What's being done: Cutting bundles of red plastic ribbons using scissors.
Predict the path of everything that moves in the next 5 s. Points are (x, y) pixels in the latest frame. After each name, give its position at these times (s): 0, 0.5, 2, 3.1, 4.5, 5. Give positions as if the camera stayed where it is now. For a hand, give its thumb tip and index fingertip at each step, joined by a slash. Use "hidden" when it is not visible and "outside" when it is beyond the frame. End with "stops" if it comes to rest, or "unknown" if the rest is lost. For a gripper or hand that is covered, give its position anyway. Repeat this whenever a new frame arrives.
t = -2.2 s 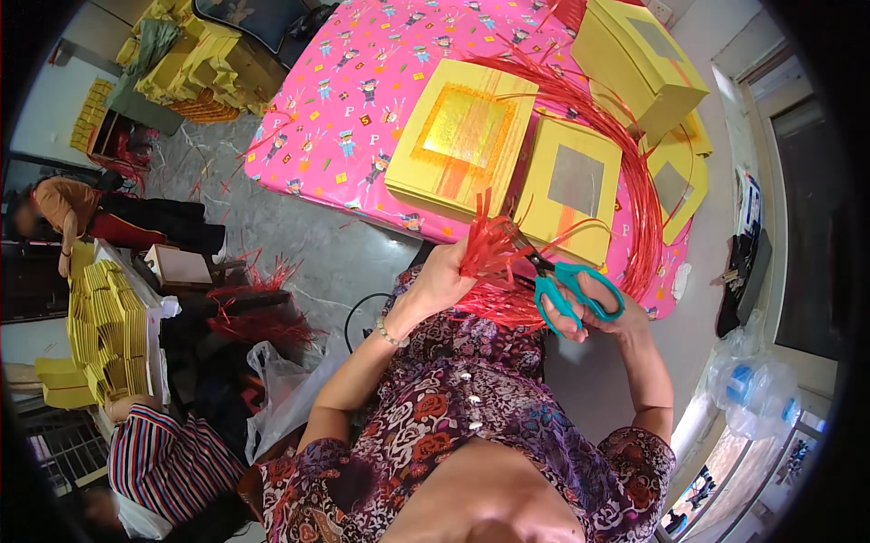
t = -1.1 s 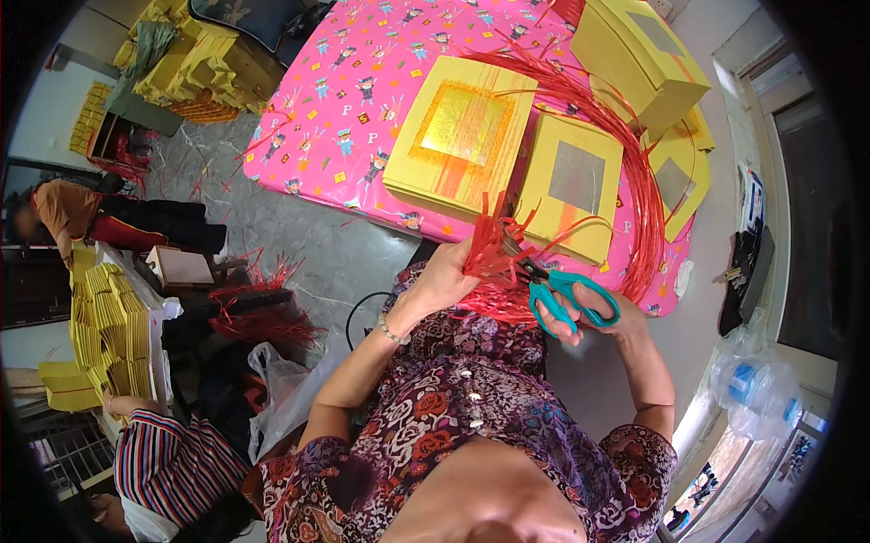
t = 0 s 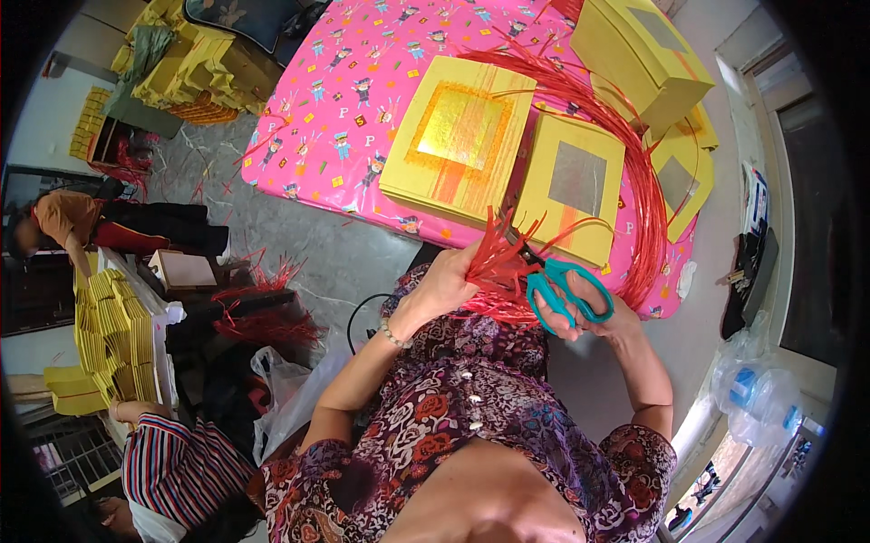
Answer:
bundle of long red plastic ribbons: (495, 265) (483, 253) (490, 268) (480, 253) (480, 242) (474, 235)
left hand: (497, 277)/(504, 241) (493, 271)/(500, 247) (488, 272)/(493, 242) (479, 260)/(491, 241) (493, 258)/(494, 243) (491, 253)/(495, 244)
right hand: (575, 272)/(548, 314) (576, 284)/(550, 304) (581, 258)/(541, 309) (575, 267)/(539, 298) (547, 293)/(539, 304) (571, 295)/(544, 315)

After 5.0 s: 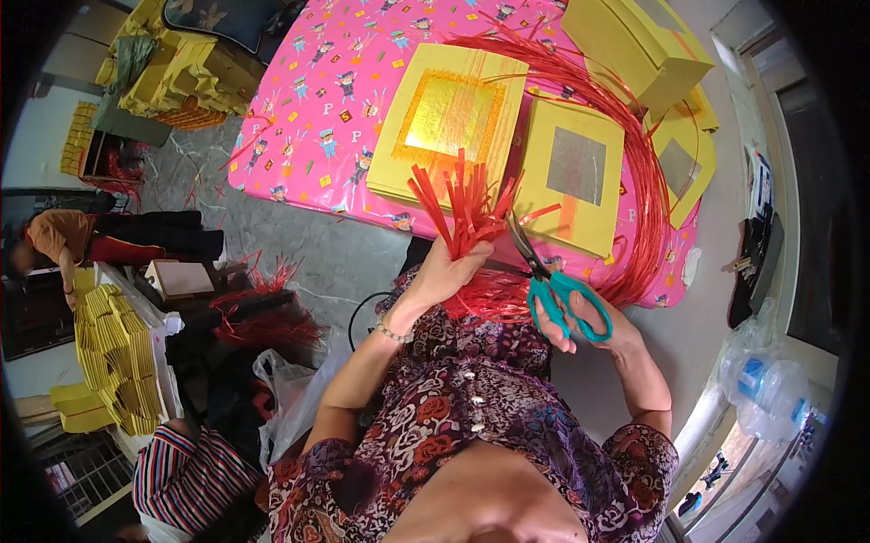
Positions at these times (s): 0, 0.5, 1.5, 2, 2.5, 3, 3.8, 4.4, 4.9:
bundle of long red plastic ribbons: (470, 228) (473, 228) (482, 234) (494, 250) (496, 256) (488, 223) (490, 227) (488, 229) (486, 221)
left hand: (489, 247)/(492, 237) (492, 247)/(497, 236) (485, 256)/(505, 247) (465, 241)/(508, 266) (467, 228)/(504, 278) (493, 229)/(497, 257) (505, 243)/(515, 251) (505, 235)/(505, 258) (494, 230)/(501, 253)
right hand: (575, 290)/(547, 310) (561, 294)/(534, 312) (572, 288)/(545, 301) (562, 296)/(528, 309) (577, 273)/(540, 295) (581, 309)/(541, 318) (555, 290)/(535, 301) (543, 297)/(539, 305) (560, 295)/(540, 307)

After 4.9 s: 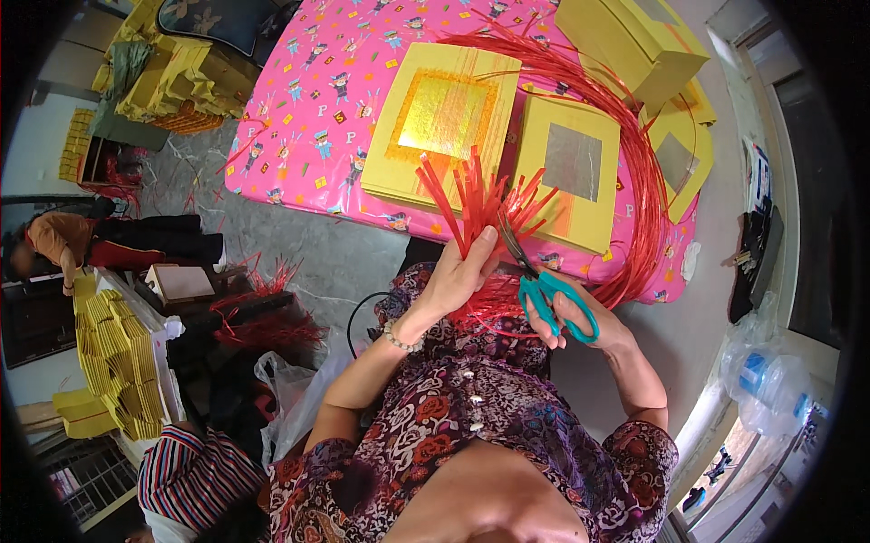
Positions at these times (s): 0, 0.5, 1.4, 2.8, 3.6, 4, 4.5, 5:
left hand: (490, 228)/(498, 252) (504, 243)/(508, 243) (483, 227)/(491, 249) stops
right hand: (557, 293)/(537, 305) (562, 274)/(534, 296) (557, 292)/(527, 313) (551, 280)/(536, 298) (534, 297)/(529, 310) (529, 297)/(529, 307) (537, 295)/(520, 308) (537, 294)/(520, 307)

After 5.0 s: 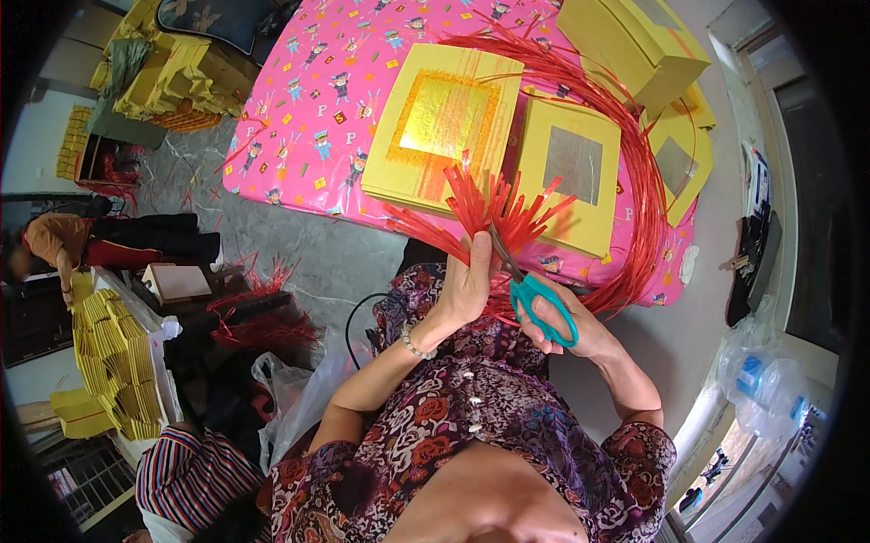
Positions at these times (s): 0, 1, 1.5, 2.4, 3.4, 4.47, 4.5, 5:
teal-handled scissors: (525, 288) (531, 283) (533, 280) (545, 295) (533, 303) (562, 282) (558, 285) (551, 242)
bundle of long red plastic ribbons: (478, 220) (478, 224) (483, 227) (477, 224) (479, 226) (451, 225) (451, 229) (477, 305)
left hand: (479, 232)/(495, 252) (481, 240)/(495, 239) (488, 242)/(494, 227) (485, 242)/(494, 258) (461, 227)/(496, 248) (434, 204)/(480, 213) (432, 202)/(482, 212) (461, 225)/(476, 207)
right hand: (539, 296)/(520, 308) (550, 283)/(527, 309) (552, 278)/(531, 307) (572, 306)/(538, 317) (558, 311)/(532, 324) (613, 296)/(545, 299) (606, 303)/(542, 303) (554, 251)/(539, 256)

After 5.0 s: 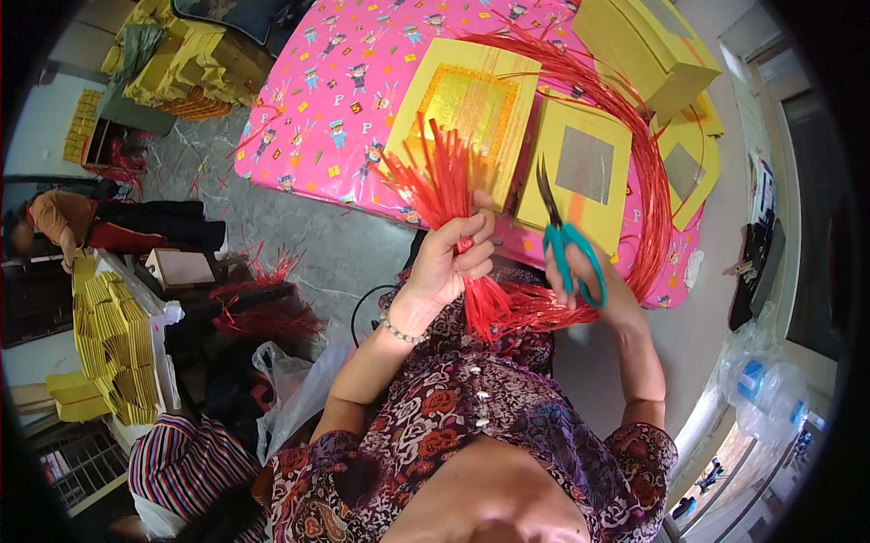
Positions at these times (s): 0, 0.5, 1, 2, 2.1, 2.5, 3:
teal-handled scissors: (561, 239) (430, 94) (501, 88) stops
bundle of long red plastic ribbons: (487, 299) (559, 344) (554, 333) (685, 260) (648, 305) (753, 28) (695, 100)
left hand: (474, 219)/(489, 202) (482, 216)/(505, 211) (462, 56)/(494, 38) outside outside unknown
right hand: (565, 247)/(549, 253) (434, 108)/(458, 76) (525, 84)/(439, 129) (718, 368)/(701, 360) (702, 379)/(688, 368) (786, 157)/(776, 151) (715, 37)/(716, 41)

